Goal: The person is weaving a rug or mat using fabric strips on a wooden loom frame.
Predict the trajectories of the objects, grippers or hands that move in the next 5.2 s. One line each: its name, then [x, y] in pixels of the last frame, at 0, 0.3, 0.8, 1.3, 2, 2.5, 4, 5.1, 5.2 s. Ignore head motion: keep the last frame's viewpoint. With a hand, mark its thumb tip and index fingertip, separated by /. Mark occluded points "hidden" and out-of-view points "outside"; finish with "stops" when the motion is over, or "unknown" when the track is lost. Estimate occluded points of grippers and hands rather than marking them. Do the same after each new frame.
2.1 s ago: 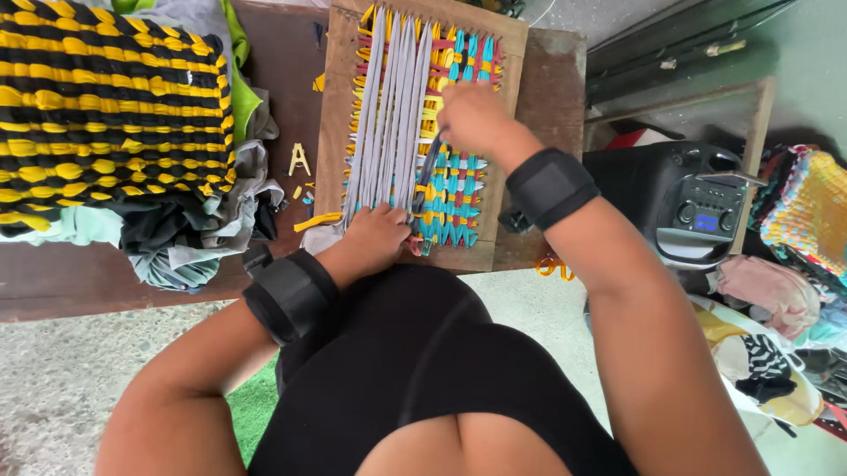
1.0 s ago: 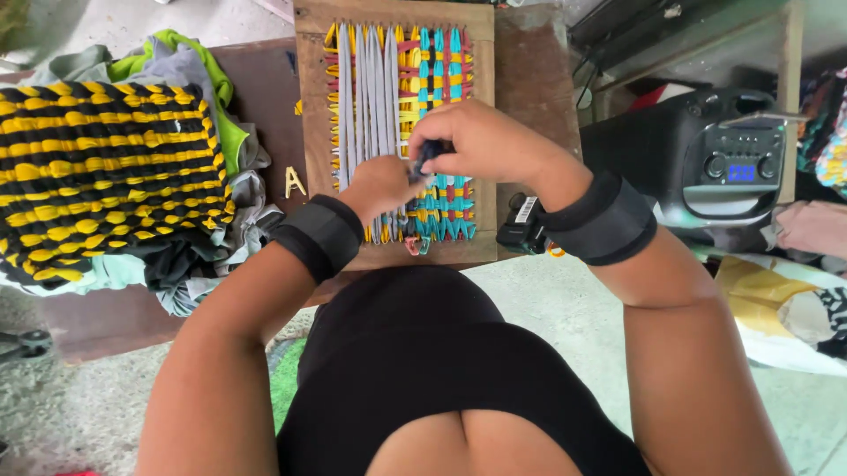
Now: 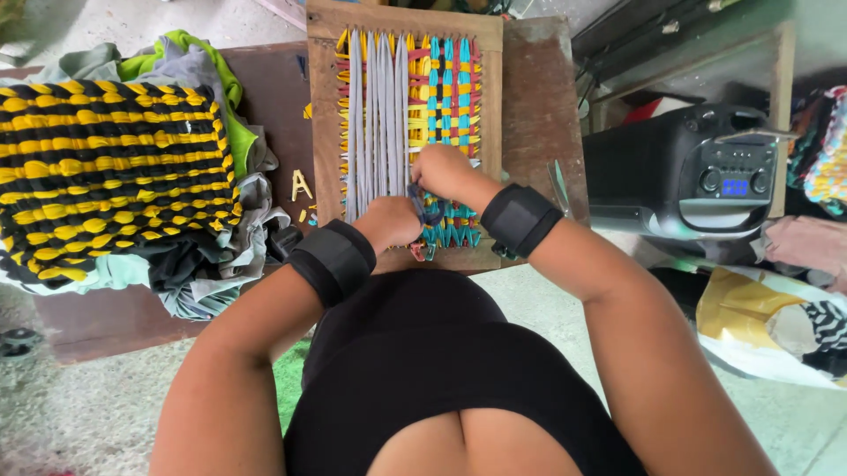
dark navy fabric strip: [422, 204] [422, 205] [422, 208] [415, 201] [419, 135] [426, 127] [422, 177] [421, 149] [422, 126]
left hand: [410, 224]/[406, 226] [410, 229]/[410, 220] [430, 225]/[403, 236] [423, 223]/[406, 236] [404, 254]/[403, 247] [402, 256]/[400, 248] [413, 193]/[411, 185] [405, 215]/[405, 171] [389, 229]/[404, 197]
right hand: [424, 183]/[418, 180] [421, 186]/[427, 178] [421, 173]/[421, 171] [420, 165]/[423, 166] [433, 81]/[429, 82] [440, 72]/[440, 69] [426, 153]/[426, 150] [422, 122]/[424, 115] [428, 85]/[426, 88]

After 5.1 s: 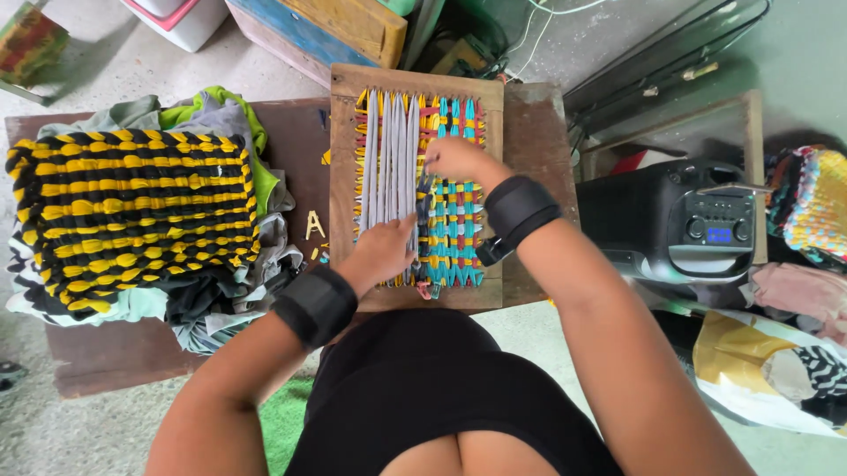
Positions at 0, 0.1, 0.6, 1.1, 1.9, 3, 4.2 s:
dark navy fabric strip: [425, 193] [426, 172] [432, 156] [422, 209] [422, 202] [422, 192] [433, 163]
left hand: [411, 255]/[411, 214] [396, 269]/[410, 238] [390, 286]/[409, 265] [416, 219]/[412, 187] [417, 224]/[409, 204] [413, 226]/[412, 187] [421, 192]/[418, 170]
right hand: [427, 169]/[428, 163] [432, 137]/[430, 139] [435, 94]/[434, 84] [428, 223]/[430, 210] [426, 178]/[424, 177] [428, 160]/[430, 157] [443, 176]/[436, 163]

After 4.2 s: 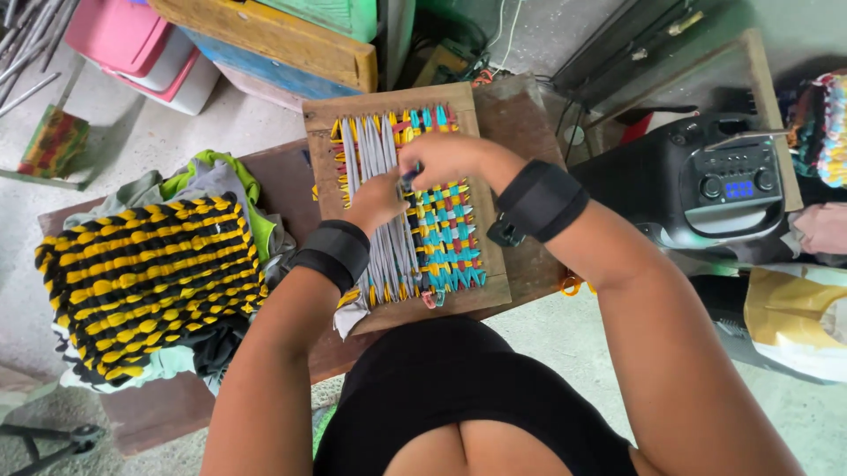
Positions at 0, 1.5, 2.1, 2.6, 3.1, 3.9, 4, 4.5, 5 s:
dark navy fabric strip: [410, 177] [403, 182] [407, 186] [407, 190] [406, 187] [396, 129] [394, 135] [394, 147] [399, 162]
left hand: [407, 206]/[401, 185] [404, 212]/[394, 192] [403, 213]/[397, 192] [401, 213]/[396, 195] [400, 212]/[395, 192] [389, 201]/[394, 172] [388, 196]/[397, 176] [387, 173]/[386, 153] [388, 182]/[390, 171]
right hand: [417, 189]/[410, 177] [406, 168]/[406, 177] [404, 157]/[403, 157] [403, 162]/[404, 162] [403, 153]/[403, 154] [388, 89]/[392, 85] [384, 83]/[386, 85] [391, 136]/[386, 129] [396, 133]/[395, 131]

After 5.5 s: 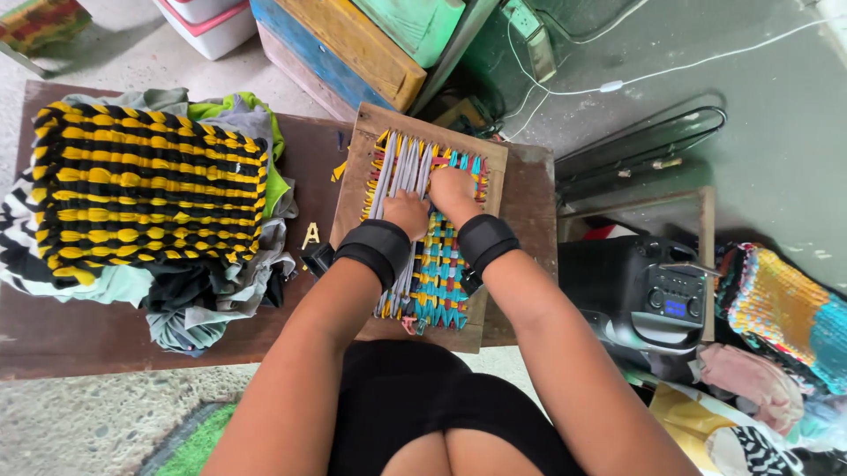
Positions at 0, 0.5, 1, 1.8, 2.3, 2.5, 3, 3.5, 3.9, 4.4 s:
dark navy fabric strip: [427, 205] [427, 212] [434, 187] [439, 179] [431, 182] [429, 183] [426, 193] [428, 178] [419, 209] [418, 223]
left hand: [420, 217]/[421, 210] [419, 226]/[424, 211] [418, 227]/[427, 199] [417, 199]/[429, 173] [414, 200]/[422, 188] [416, 201]/[422, 190] [415, 197]/[420, 188] [413, 199]/[419, 185] [398, 177]/[402, 149] [403, 207]/[391, 156]
right hand: [436, 186]/[435, 184] [431, 180]/[430, 182] [442, 176]/[445, 173] [441, 172]/[441, 161] [432, 174]/[429, 170] [433, 176]/[431, 162] [434, 162]/[436, 163] [428, 167]/[432, 165] [429, 175]/[434, 167] [440, 158]/[443, 151]

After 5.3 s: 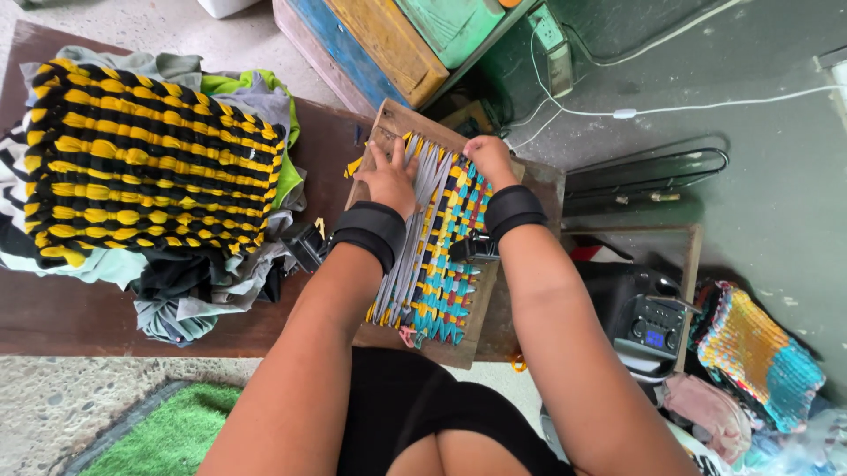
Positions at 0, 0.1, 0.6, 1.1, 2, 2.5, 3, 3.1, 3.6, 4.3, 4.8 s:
left hand: [419, 211]/[415, 157] [411, 198]/[417, 160] [424, 213]/[418, 158] [431, 209]/[452, 164] [439, 187]/[453, 185] [438, 203]/[439, 191] [427, 196]/[431, 191] [426, 193]/[430, 190] [441, 201]/[441, 194] [420, 216]/[420, 213] [432, 214]/[420, 209]
right hand: [466, 149]/[465, 151] [465, 155]/[466, 155] [482, 167]/[488, 147] [466, 231]/[494, 190] [466, 237]/[489, 195] [463, 240]/[490, 197] [466, 234]/[490, 195] [466, 234]/[490, 194] [466, 235]/[493, 194] [467, 228]/[496, 195] [470, 229]/[497, 193]

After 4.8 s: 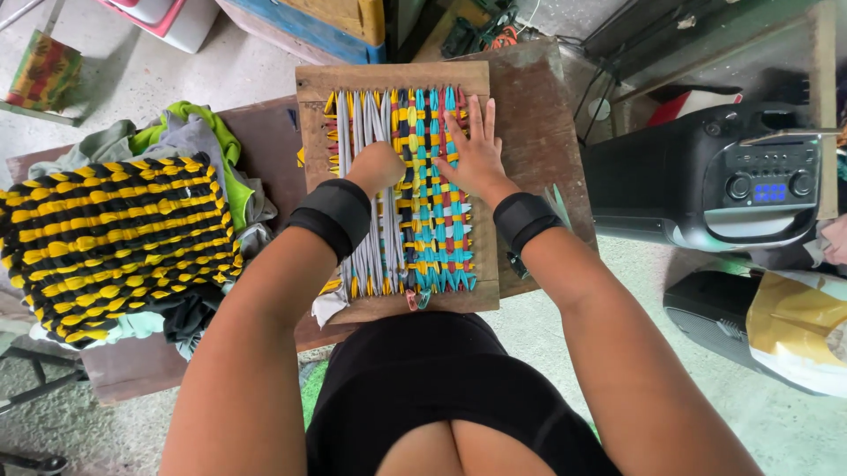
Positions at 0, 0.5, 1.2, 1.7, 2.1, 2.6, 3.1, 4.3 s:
left hand: [400, 165]/[390, 165] [387, 182]/[381, 177] [391, 201]/[386, 195] [393, 199]/[392, 200] [387, 215]/[391, 211] [402, 225]/[398, 221] [390, 238]/[402, 219] [395, 257]/[392, 243]

